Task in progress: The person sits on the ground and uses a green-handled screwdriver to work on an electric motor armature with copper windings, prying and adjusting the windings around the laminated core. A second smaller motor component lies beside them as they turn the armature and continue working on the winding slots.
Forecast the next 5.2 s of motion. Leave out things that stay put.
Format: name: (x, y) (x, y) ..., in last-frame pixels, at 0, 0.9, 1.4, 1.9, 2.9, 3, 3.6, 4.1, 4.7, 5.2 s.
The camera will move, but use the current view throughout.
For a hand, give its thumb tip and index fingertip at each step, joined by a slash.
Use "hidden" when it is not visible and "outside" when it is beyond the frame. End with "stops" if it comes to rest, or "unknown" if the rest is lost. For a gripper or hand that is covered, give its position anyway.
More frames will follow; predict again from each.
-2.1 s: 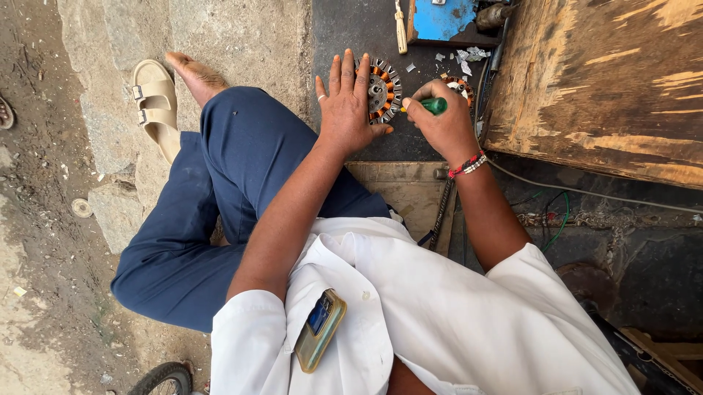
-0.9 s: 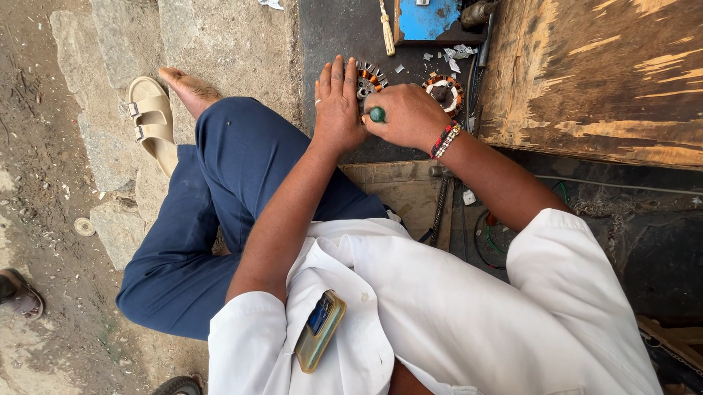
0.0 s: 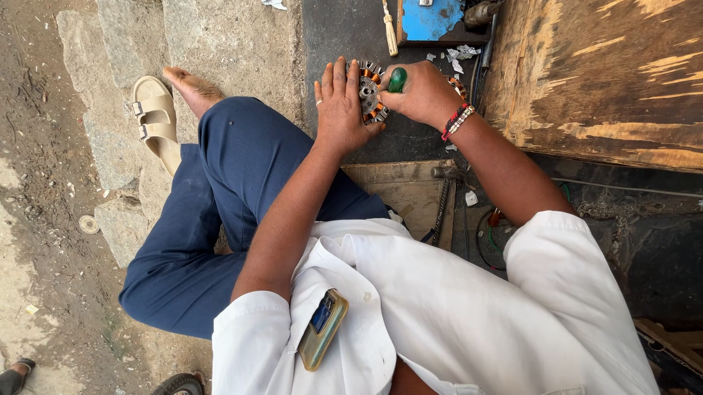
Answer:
green-handled screwdriver: (394, 83) (381, 98) (411, 110) (424, 114) (414, 129) (411, 123) (409, 129) (405, 107) (415, 116) (409, 133)
right hand: (379, 94)/(384, 90) (371, 113)/(382, 107) (395, 121)/(399, 114) (403, 120)/(406, 112) (397, 129)/(398, 119) (394, 128)/(395, 117) (392, 130)/(392, 121) (387, 109)/(390, 105) (396, 115)/(399, 108) (392, 128)/(398, 118)

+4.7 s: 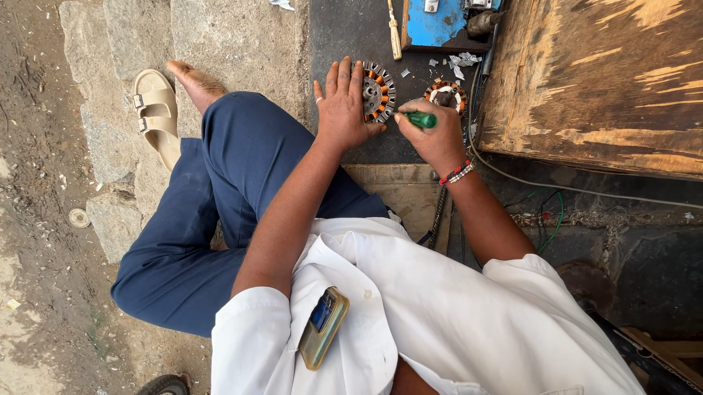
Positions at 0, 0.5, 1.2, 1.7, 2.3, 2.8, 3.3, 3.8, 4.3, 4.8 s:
green-handled screwdriver: (416, 118) (410, 135) (425, 116) (410, 121) (403, 138) (404, 139) (440, 115) (418, 125) (400, 119) (420, 119)
right hand: (398, 117)/(401, 110) (394, 129)/(400, 120) (410, 118)/(417, 107) (395, 123)/(402, 110) (390, 134)/(393, 122) (390, 134)/(393, 122) (426, 115)/(428, 106) (403, 126)/(407, 116) (386, 123)/(391, 112) (404, 121)/(407, 113)

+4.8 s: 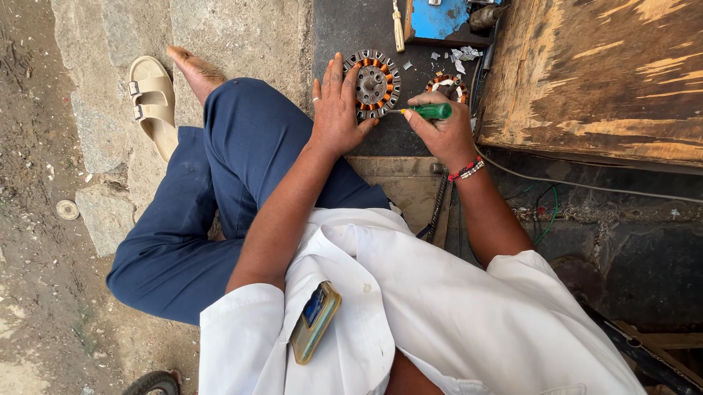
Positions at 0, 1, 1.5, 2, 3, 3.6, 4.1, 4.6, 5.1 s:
green-handled screwdriver: (423, 111) (419, 116) (410, 116) (418, 109) (415, 91) (411, 106) (411, 103) (411, 101) (410, 107)
left hand: (374, 124)/(355, 63) (377, 119)/(355, 66) (375, 119)/(354, 65) (375, 119)/(354, 66) (346, 88)/(334, 68) (347, 96)/(338, 73) stops
right hand: (407, 112)/(410, 105) (406, 115)/(407, 108) (395, 118)/(399, 108) (403, 109)/(406, 101) (401, 91)/(401, 87) (394, 110)/(398, 98) (391, 113)/(406, 86) (391, 110)/(405, 85) (390, 120)/(404, 90)

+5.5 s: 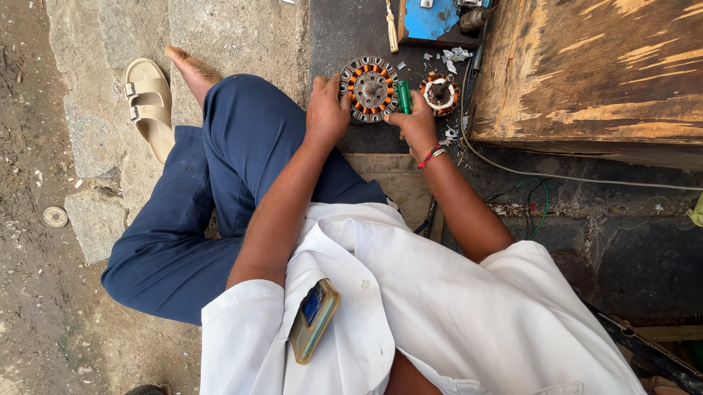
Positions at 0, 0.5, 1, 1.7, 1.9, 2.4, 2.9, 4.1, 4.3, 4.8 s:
green-handled screwdriver: (404, 103) (408, 104) (435, 105) (426, 106) (423, 105) (415, 107) (393, 111) (401, 100) (413, 100) (419, 101)
left hand: (348, 95)/(336, 74) (347, 95)/(336, 73) (348, 95)/(335, 74) (348, 95)/(337, 73) (349, 96)/(337, 74) (348, 95)/(337, 74) (350, 95)/(338, 74) (371, 127)/(333, 69) (367, 128)/(355, 95) (362, 135)/(374, 117)
right hand: (387, 116)/(398, 94) (391, 115)/(398, 94) (429, 90)/(425, 92) (420, 105)/(420, 96) (415, 105)/(415, 97) (396, 105)/(407, 103) (377, 109)/(393, 106) (384, 99)/(394, 102) (398, 96)/(400, 100) (410, 94)/(409, 97)

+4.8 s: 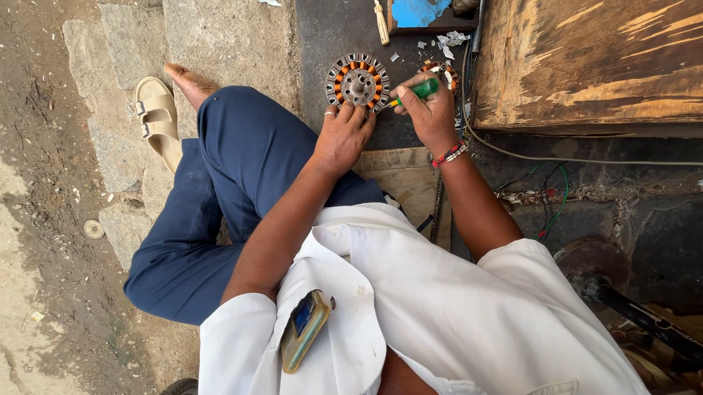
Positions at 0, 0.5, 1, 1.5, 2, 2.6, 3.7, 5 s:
green-handled screwdriver: (414, 93) (410, 96) (407, 96) (389, 107) (393, 90) (377, 100) (393, 85) (379, 84)
left hand: (361, 132)/(372, 113) (364, 130)/(373, 112) (353, 128)/(362, 109) (353, 131)/(367, 109) (358, 129)/(340, 73) (359, 125)/(343, 69) (360, 123)/(340, 66) (362, 122)/(339, 62)
right hand: (404, 86)/(403, 89) (397, 91)/(396, 92) (391, 93)/(394, 95) (367, 107)/(385, 103) (372, 91)/(388, 96) (359, 101)/(377, 99) (374, 85)/(382, 93) (362, 87)/(372, 92)

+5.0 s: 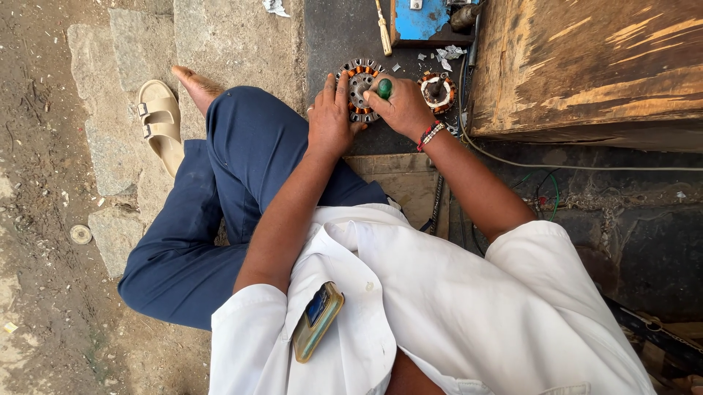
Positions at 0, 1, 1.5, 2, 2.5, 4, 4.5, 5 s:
green-handled screwdriver: (382, 91) (393, 120) (423, 102) (394, 108) (379, 103) (427, 103) (411, 107) (408, 104)
right hand: (366, 93)/(375, 98) (377, 121)/(383, 116) (413, 92)/(408, 98) (375, 107)/(381, 107) (357, 106)/(370, 107) (419, 91)/(412, 96) (393, 101)/(391, 104) (392, 97)/(389, 101)

